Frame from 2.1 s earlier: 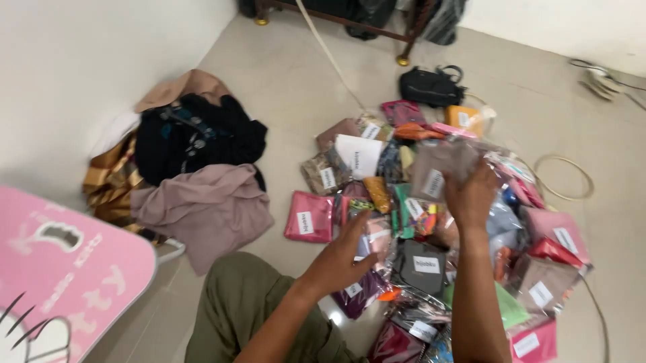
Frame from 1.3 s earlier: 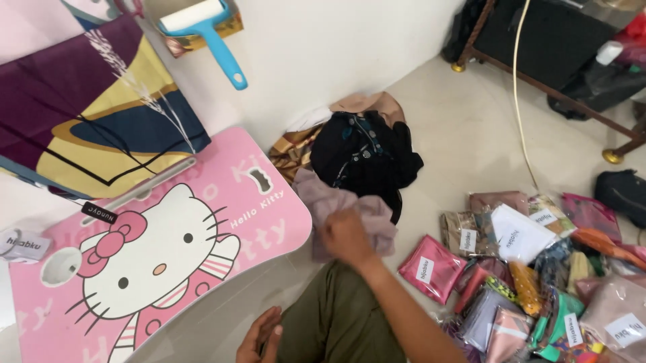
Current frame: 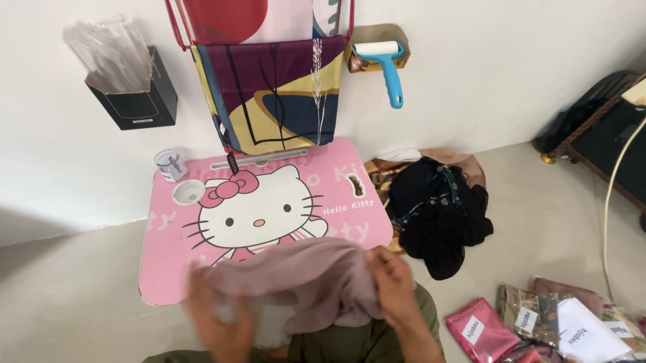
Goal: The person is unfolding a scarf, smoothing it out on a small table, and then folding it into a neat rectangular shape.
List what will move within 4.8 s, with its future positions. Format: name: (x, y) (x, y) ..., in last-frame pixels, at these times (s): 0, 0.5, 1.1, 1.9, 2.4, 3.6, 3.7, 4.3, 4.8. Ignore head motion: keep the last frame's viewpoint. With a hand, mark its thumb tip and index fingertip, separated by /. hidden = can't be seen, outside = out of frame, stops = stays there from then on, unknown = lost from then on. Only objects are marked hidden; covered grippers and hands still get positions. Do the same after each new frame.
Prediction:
mauve scarf: (308, 280) (280, 288) (277, 277) (297, 336) outside (260, 316) (267, 308) (259, 301) (220, 313)
left hand: (234, 288)/(208, 271) (242, 275)/(262, 260) (309, 315)/(312, 302) (321, 303)/(322, 298) (306, 333)/(291, 305) (157, 279)/(174, 262) (190, 280)/(188, 266) (299, 265)/(315, 256) (299, 271)/(302, 264)
right hand: (368, 254)/(364, 263) (316, 304)/(315, 287) (334, 259)/(332, 249) (322, 280)/(350, 297) (366, 321)/(386, 325) (438, 239)/(445, 260) (437, 235)/(441, 257) (345, 237)/(345, 261) (314, 258)/(322, 267)

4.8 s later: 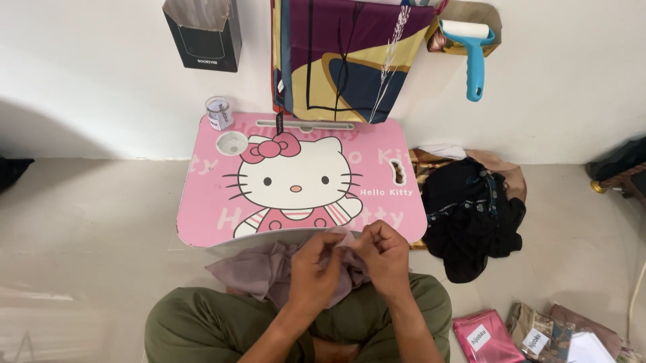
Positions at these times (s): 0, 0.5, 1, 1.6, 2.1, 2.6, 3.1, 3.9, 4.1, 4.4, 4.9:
mauve scarf: (283, 272) (314, 246) (302, 246) (301, 261) (329, 283) (338, 247) (367, 245) (354, 243) (357, 245) (355, 263) (329, 269)
left hand: (338, 246)/(342, 239) (211, 209)/(210, 199) (163, 174)/(163, 172) (248, 196)/(261, 188) (318, 258)/(323, 238) (246, 236)/(251, 223) (289, 271)/(292, 256) (338, 293)/(362, 268) (349, 293)/(355, 282) (309, 287)/(299, 296) (284, 252)/(259, 267)
right hand: (355, 236)/(360, 247) (426, 234)/(418, 207) (443, 240)/(436, 221) (396, 279)/(390, 259) (352, 240)/(336, 233) (469, 194)/(481, 191) (502, 163)/(514, 158) (466, 163)/(466, 156) (471, 163)/(472, 156) (530, 182)/(538, 183) (398, 250)/(399, 226)

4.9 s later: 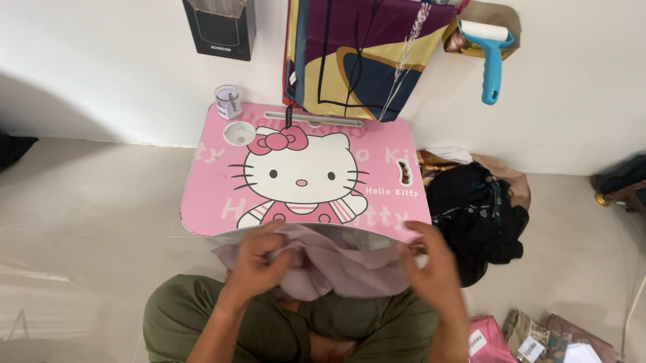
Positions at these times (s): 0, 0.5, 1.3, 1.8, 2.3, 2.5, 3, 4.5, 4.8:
mauve scarf: (333, 264) (333, 271) (343, 266) (342, 268) (325, 267) (258, 264) (328, 265) (270, 261) (269, 262)
left hand: (288, 245)/(263, 258) (326, 270)/(299, 274) (328, 251)/(329, 247) (333, 250)/(339, 243) (322, 241)/(325, 239) (331, 251)/(338, 243) (327, 253)/(328, 241) (344, 269)/(346, 266) (347, 267)/(345, 271)
right hand: (402, 249)/(404, 225) (363, 258)/(351, 249) (370, 251)/(371, 245) (368, 256)/(355, 250) (343, 262)/(340, 239) (323, 266)/(323, 245) (340, 252)/(342, 255) (343, 262)/(344, 262) (345, 260)/(346, 263)

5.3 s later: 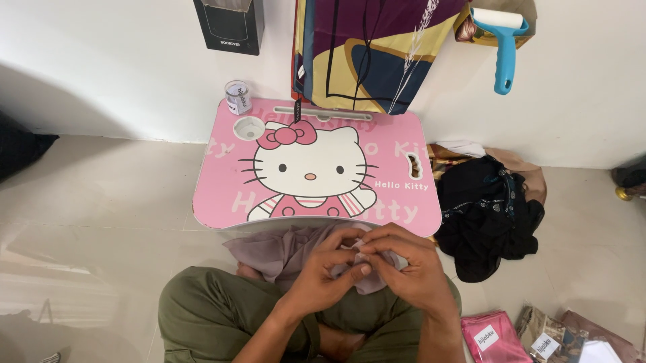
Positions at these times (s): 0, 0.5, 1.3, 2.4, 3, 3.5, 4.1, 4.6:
mauve scarf: (283, 252) (292, 254) (399, 249) (375, 253) (385, 246) (414, 262) (412, 256) (411, 265)
left hand: (369, 265)/(372, 270) (369, 254)/(371, 250) (386, 223)/(381, 203) (374, 227)/(373, 209) (317, 237)/(328, 208) (295, 266)/(300, 223) (338, 267)/(343, 249) (269, 246)/(288, 231)
right hand: (364, 254)/(361, 253) (388, 233)/(386, 234) (470, 207)/(489, 218) (415, 202)/(416, 204) (502, 207)/(528, 217) (642, 209)/outside (555, 180)/(579, 195) (634, 212)/outside

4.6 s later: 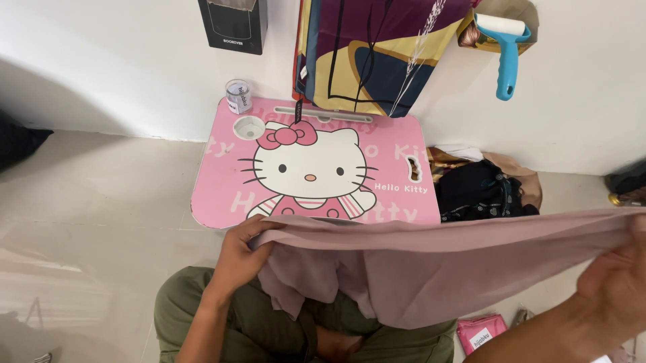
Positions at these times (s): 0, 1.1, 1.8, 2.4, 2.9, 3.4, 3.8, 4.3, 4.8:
mauve scarf: (409, 264) (347, 267) (338, 270) (332, 275) (340, 265) (350, 259) (361, 258) (383, 252) (404, 253)
left hand: (266, 243)/(286, 228) (298, 242)/(328, 230) (339, 249)/(351, 237) (325, 253)/(341, 241) (323, 252)/(322, 254) (332, 245)/(331, 241) (339, 244)/(337, 242) (342, 250)/(345, 234) (328, 256)/(337, 244)
right hand: (629, 215)/outside (396, 247)/(400, 249) (347, 252)/(349, 256) (340, 256)/(344, 257) (353, 241)/(355, 242) (367, 234)/(369, 236) (388, 225)/(393, 226) (434, 214)/(449, 215) (479, 216)/(495, 215)

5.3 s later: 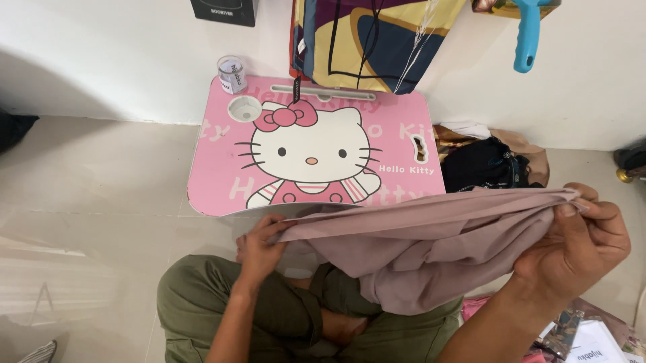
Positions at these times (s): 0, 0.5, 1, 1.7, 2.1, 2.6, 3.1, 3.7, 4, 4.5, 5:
mauve scarf: (424, 247) (424, 246) (377, 249) (359, 271) (351, 259) (354, 257) (350, 256) (349, 259) (352, 256) (353, 252) (356, 257)
left hand: (285, 240)/(297, 223) (261, 239)/(268, 237) (271, 233)/(260, 245) (332, 258)/(318, 261) (319, 258)/(313, 256) (327, 258)/(328, 248) (335, 232)/(334, 223) (335, 229)/(335, 226) (338, 238)/(333, 223) (337, 243)/(333, 217) (335, 240)/(338, 231)
right hand: (558, 206)/(576, 215) (574, 203)/(591, 214) (447, 222)/(455, 220) (348, 246)/(346, 242) (363, 234)/(363, 228) (365, 232)/(366, 228) (362, 241)/(361, 236) (354, 244)/(355, 240) (361, 234)/(364, 231) (364, 239)/(371, 236) (365, 237)/(371, 236)

